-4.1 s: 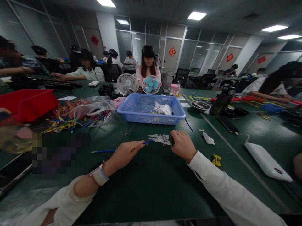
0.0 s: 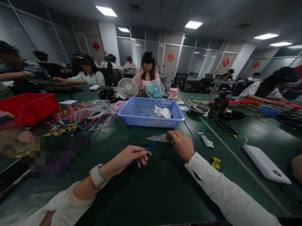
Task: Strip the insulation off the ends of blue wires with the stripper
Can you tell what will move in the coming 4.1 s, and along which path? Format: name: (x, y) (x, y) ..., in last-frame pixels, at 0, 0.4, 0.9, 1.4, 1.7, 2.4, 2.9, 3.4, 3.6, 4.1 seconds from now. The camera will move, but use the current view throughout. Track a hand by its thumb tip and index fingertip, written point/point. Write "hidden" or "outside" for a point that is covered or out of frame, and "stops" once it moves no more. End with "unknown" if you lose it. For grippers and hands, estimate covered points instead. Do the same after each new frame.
blue wire: (131, 164) (130, 165) (129, 165) (128, 165) (128, 165) (133, 167) (132, 163) (130, 152) (127, 151) (116, 158)
metal wire stripper: (165, 137) (166, 138) (168, 140) (167, 139) (168, 140) (164, 138) (167, 136) (178, 120) (176, 122) (175, 123)
left hand: (149, 153)/(151, 155) (148, 152)/(151, 156) (148, 153)/(151, 157) (147, 153)/(150, 157) (148, 153)/(150, 157) (151, 155)/(153, 155) (149, 154)/(151, 155) (143, 144)/(146, 145) (141, 142)/(143, 143) (137, 153)/(140, 150)
right hand: (176, 138)/(169, 133) (179, 139)/(168, 131) (177, 137)/(172, 135) (178, 138)/(169, 132) (178, 138)/(172, 135) (173, 139)/(169, 134) (170, 142)/(170, 140) (174, 128)/(175, 128) (172, 123)/(170, 125) (174, 123)/(170, 122)

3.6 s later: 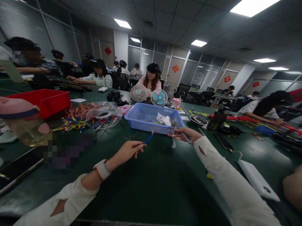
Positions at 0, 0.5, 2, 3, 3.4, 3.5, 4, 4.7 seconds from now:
blue wire: (131, 152) (120, 158) (125, 161) (125, 161) (125, 161) (125, 161) (122, 160) (122, 152)
metal wire stripper: (177, 131) (177, 131) (191, 101) (174, 119) (173, 131) (173, 131) (170, 140) (170, 146)
left hand: (144, 145)/(146, 146) (139, 155)/(142, 153) outside (139, 136)/(141, 136) (144, 161)/(142, 156) (144, 161)/(142, 157) (140, 159)/(140, 158) (141, 148)/(143, 152)
right hand: (174, 131)/(171, 133) (175, 131)/(172, 130) (184, 109)/(180, 103) (178, 118)/(170, 113) (180, 135)/(171, 124) (181, 138)/(172, 125) (179, 146)/(170, 131) (180, 152)/(172, 139)

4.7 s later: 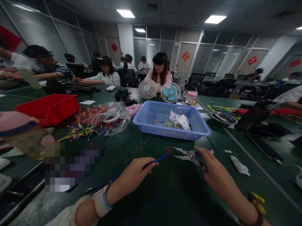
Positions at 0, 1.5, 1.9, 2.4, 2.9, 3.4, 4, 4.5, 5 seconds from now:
blue wire: (132, 172) (142, 171) (141, 170) (142, 166) (142, 167) stops
metal wire stripper: (193, 157) (188, 181) (184, 180) (189, 180) (203, 163) (184, 167) (183, 170) (184, 173) (184, 173)
left hand: (155, 164)/(158, 168) (156, 173)/(160, 173) (156, 171)/(160, 170) (153, 167)/(155, 166) (155, 168)/(155, 168) (156, 172)/(158, 173) stops
right hand: (207, 167)/(194, 148) (192, 203)/(193, 207) (185, 197)/(182, 207) (191, 194)/(182, 194) (198, 169)/(190, 160) (200, 172)/(186, 150) (199, 172)/(184, 151) (197, 172)/(184, 159) (200, 178)/(183, 159)

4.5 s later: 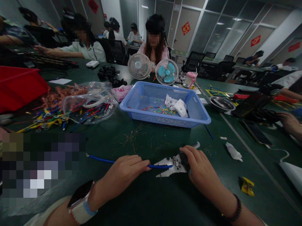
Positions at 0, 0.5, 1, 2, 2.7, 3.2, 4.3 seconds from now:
blue wire: (130, 165) (130, 165) (130, 166) (130, 169) (129, 169) (127, 169) (138, 183)
metal wire stripper: (179, 164) (179, 163) (178, 161) (180, 165) (180, 165) (180, 164) (182, 154)
left hand: (147, 169)/(150, 167) (148, 168)/(151, 165) (148, 170)/(152, 167) (149, 175)/(153, 170) (150, 174)/(153, 171) (149, 174)/(154, 170) (165, 178)/(169, 185)
right hand: (193, 163)/(181, 150) (195, 168)/(179, 149) (194, 166)/(179, 145) (194, 158)/(185, 153) (194, 161)/(185, 158) (198, 162)/(185, 152) (201, 153)/(186, 143)

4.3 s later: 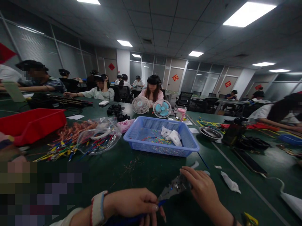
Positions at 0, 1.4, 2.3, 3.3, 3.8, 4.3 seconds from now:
blue wire: (134, 217) (133, 222) (135, 223) (137, 224) outside outside
metal wire stripper: (178, 185) (180, 181) (175, 178) (179, 181) stops
left hand: (161, 208)/(166, 222) (163, 200)/(167, 216) (164, 199)/(168, 204) (165, 201)/(168, 209) (164, 202)/(167, 216) (165, 203)/(167, 218)
right hand: (196, 182)/(181, 171) (198, 181)/(183, 169) (189, 184)/(179, 162) (193, 179)/(185, 176) (196, 179)/(183, 168) (196, 179)/(184, 170)

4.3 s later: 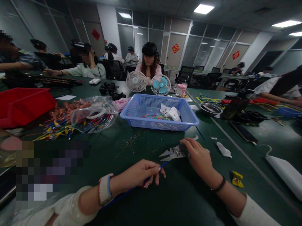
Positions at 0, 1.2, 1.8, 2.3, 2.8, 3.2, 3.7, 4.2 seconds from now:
blue wire: (138, 186) (138, 186) (138, 186) (138, 185) (140, 184) (139, 185) (138, 183) (130, 180)
metal wire stripper: (179, 152) (180, 152) (181, 153) (180, 152) (194, 130) (198, 119) (192, 132) (184, 142)
left hand: (164, 168)/(166, 179) (163, 169)/(166, 181) (164, 170)/(165, 181) (163, 168)/(165, 178) (163, 167)/(165, 177) (163, 167)/(166, 177) (162, 165)/(164, 172) (157, 154)/(158, 157)
right hand: (193, 149)/(182, 142) (193, 150)/(181, 142) (194, 148)/(185, 145) (193, 148)/(184, 142) (204, 134)/(196, 127) (197, 128)/(202, 129) (192, 138)/(188, 132) (194, 147)/(186, 135)

